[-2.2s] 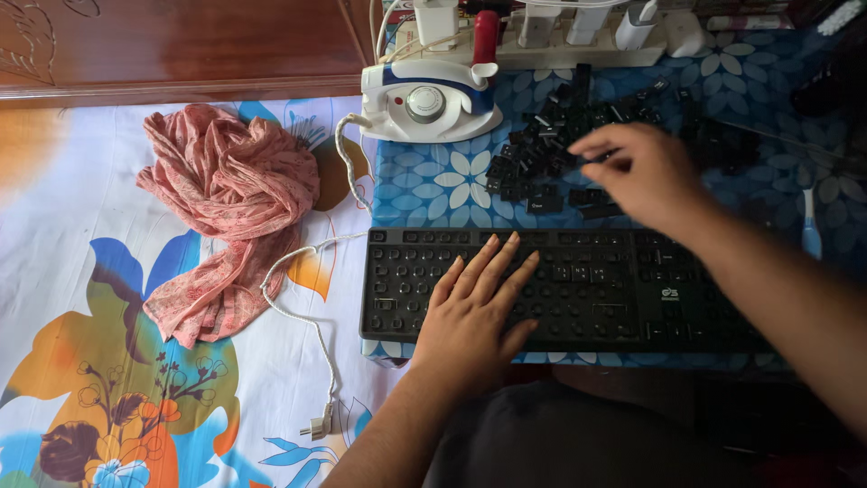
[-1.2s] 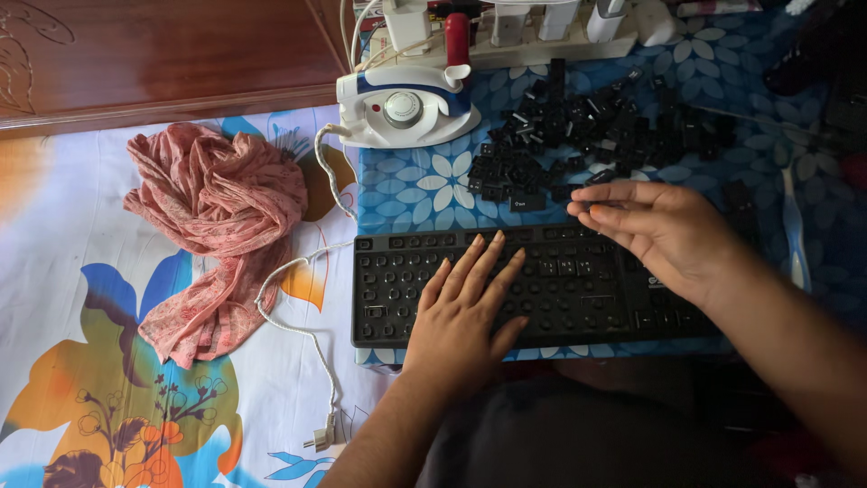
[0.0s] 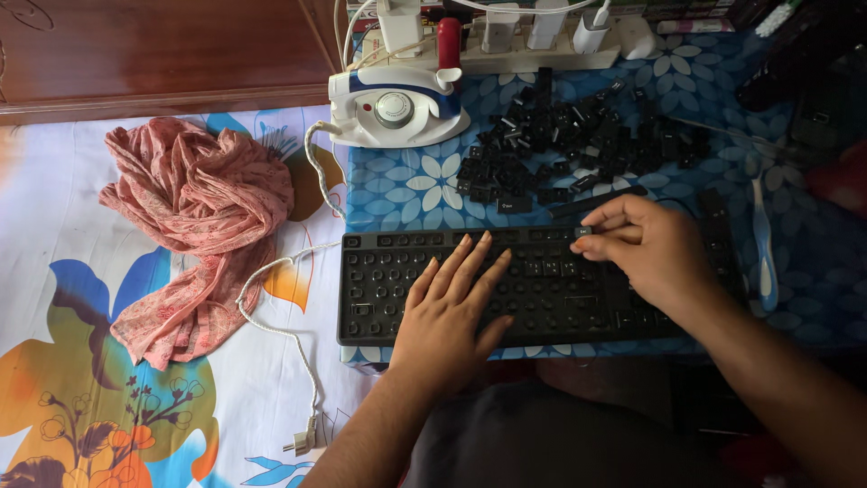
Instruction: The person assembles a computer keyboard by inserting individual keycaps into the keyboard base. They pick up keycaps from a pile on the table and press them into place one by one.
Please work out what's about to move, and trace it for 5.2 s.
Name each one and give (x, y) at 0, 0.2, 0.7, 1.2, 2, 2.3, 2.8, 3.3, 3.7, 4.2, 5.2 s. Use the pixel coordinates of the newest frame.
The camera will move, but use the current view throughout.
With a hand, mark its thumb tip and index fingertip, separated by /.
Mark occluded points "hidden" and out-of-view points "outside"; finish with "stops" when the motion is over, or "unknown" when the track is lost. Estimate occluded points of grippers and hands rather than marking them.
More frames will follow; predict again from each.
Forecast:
small black keycap: (584, 232) (588, 232) (581, 226) (581, 229) (599, 213) (627, 217) (616, 230) stops
right hand: (588, 238)/(587, 224) (587, 241)/(587, 224) (581, 235)/(577, 219) (582, 239)/(581, 224) (600, 229)/(601, 210) (627, 233)/(624, 216) (616, 242)/(616, 229) (617, 244)/(615, 231) (613, 243)/(622, 232) (612, 232)/(615, 230) (613, 236)/(623, 230)

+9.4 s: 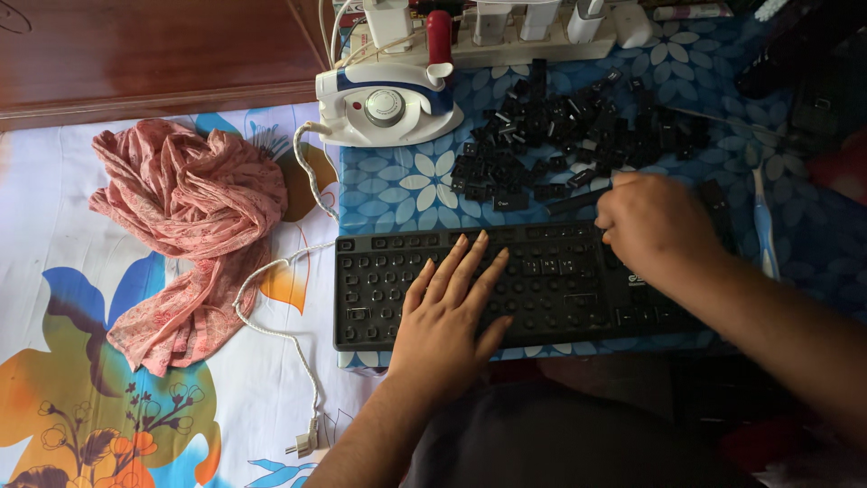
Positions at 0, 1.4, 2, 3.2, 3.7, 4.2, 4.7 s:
small black keycap: hidden hidden hidden (588, 203) (592, 229) (528, 274) (512, 278)
left hand: (509, 320)/(502, 251) (511, 321)/(505, 251) (516, 319)/(509, 249) (514, 318)/(508, 247) (513, 310)/(506, 255) (533, 293)/(514, 276) (501, 276)/(506, 273)
right hand: (608, 227)/(609, 226) (612, 221)/(613, 218) (581, 182)/(582, 170) (605, 208)/(574, 187) (608, 233)/(582, 188) (544, 272)/(519, 222) (522, 279)/(511, 268)

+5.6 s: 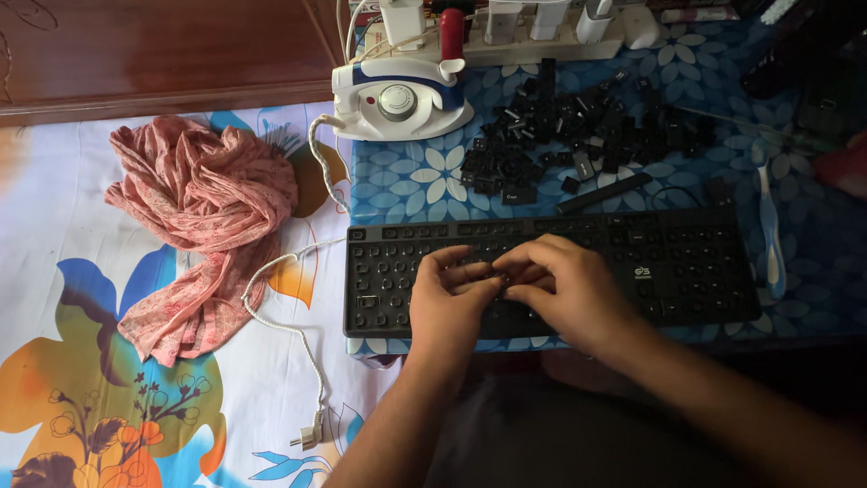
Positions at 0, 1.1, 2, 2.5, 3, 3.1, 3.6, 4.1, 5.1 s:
small black keycap: (503, 278) (498, 272) (504, 257) (490, 261) (491, 261) (491, 262) (493, 259) (493, 274) hidden
left hand: (493, 282)/(465, 251) (486, 284)/(485, 268) (458, 272)/(462, 266) (456, 280)/(462, 272) stops
right hand: (509, 292)/(500, 265) (493, 289)/(494, 268) (506, 274)/(503, 249) (492, 274)/(490, 254) (495, 276)/(491, 260) (494, 273)/(494, 262) (497, 267)/(498, 255) (500, 289)/(497, 272) (498, 290)/(498, 279)

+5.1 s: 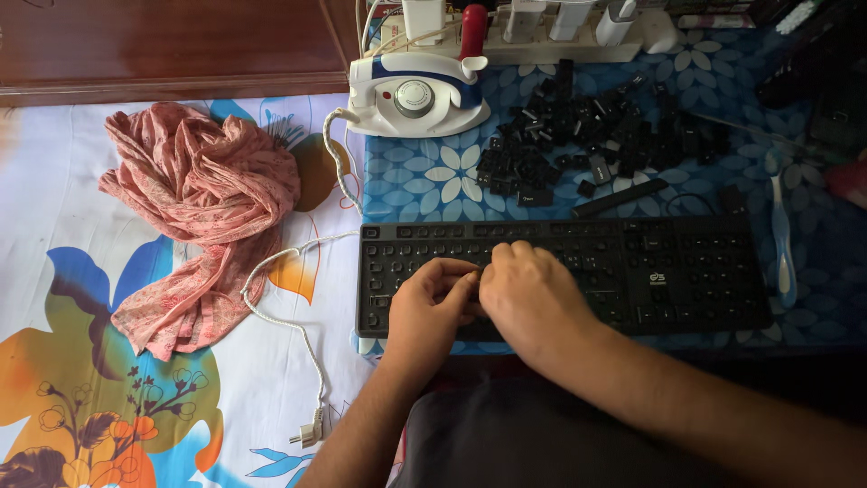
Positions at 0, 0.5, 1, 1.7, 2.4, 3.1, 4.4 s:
left hand: (470, 281)/(475, 272) (469, 278)/(475, 271) (467, 276)/(473, 269) (467, 278)/(473, 271) (467, 275)/(472, 269) (475, 277)/(478, 271) (507, 279)/(512, 276)
right hand: (510, 292)/(511, 280) (523, 288)/(520, 273) (524, 301)/(524, 281) (530, 302)/(528, 305) (524, 261)/(538, 254) (551, 201)/(553, 176) (533, 285)/(519, 268)

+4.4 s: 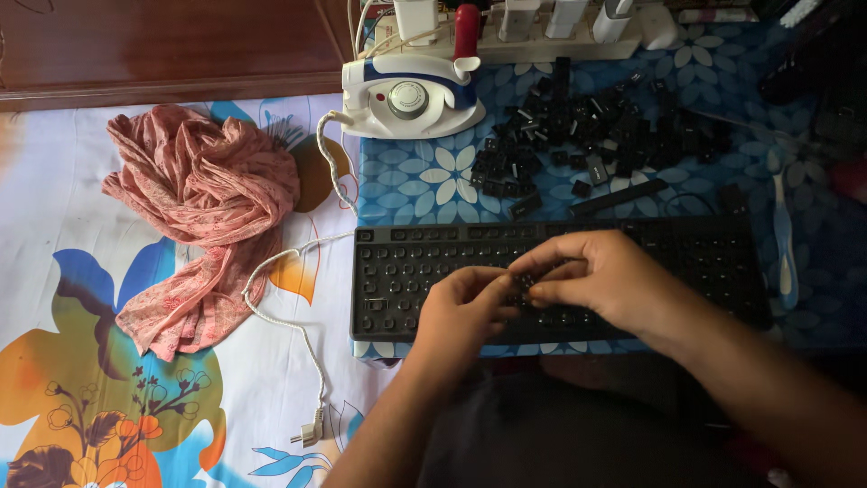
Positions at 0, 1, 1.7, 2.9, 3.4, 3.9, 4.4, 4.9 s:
small black keycap: (523, 283) (527, 281) (530, 279) (541, 297) (536, 300) (533, 302) hidden hidden
left hand: (505, 283)/(510, 279) (522, 292)/(524, 295) (525, 290)/(532, 290) (479, 287)/(485, 283) (478, 288)/(485, 284) (477, 285)/(485, 283) stops
right hand: (530, 290)/(516, 272) (543, 278)/(524, 260) (539, 293)/(533, 267) (542, 313)/(539, 286) (540, 315)/(535, 289) (539, 310)/(534, 295) (546, 243)/(546, 233) (545, 196)/(541, 187)

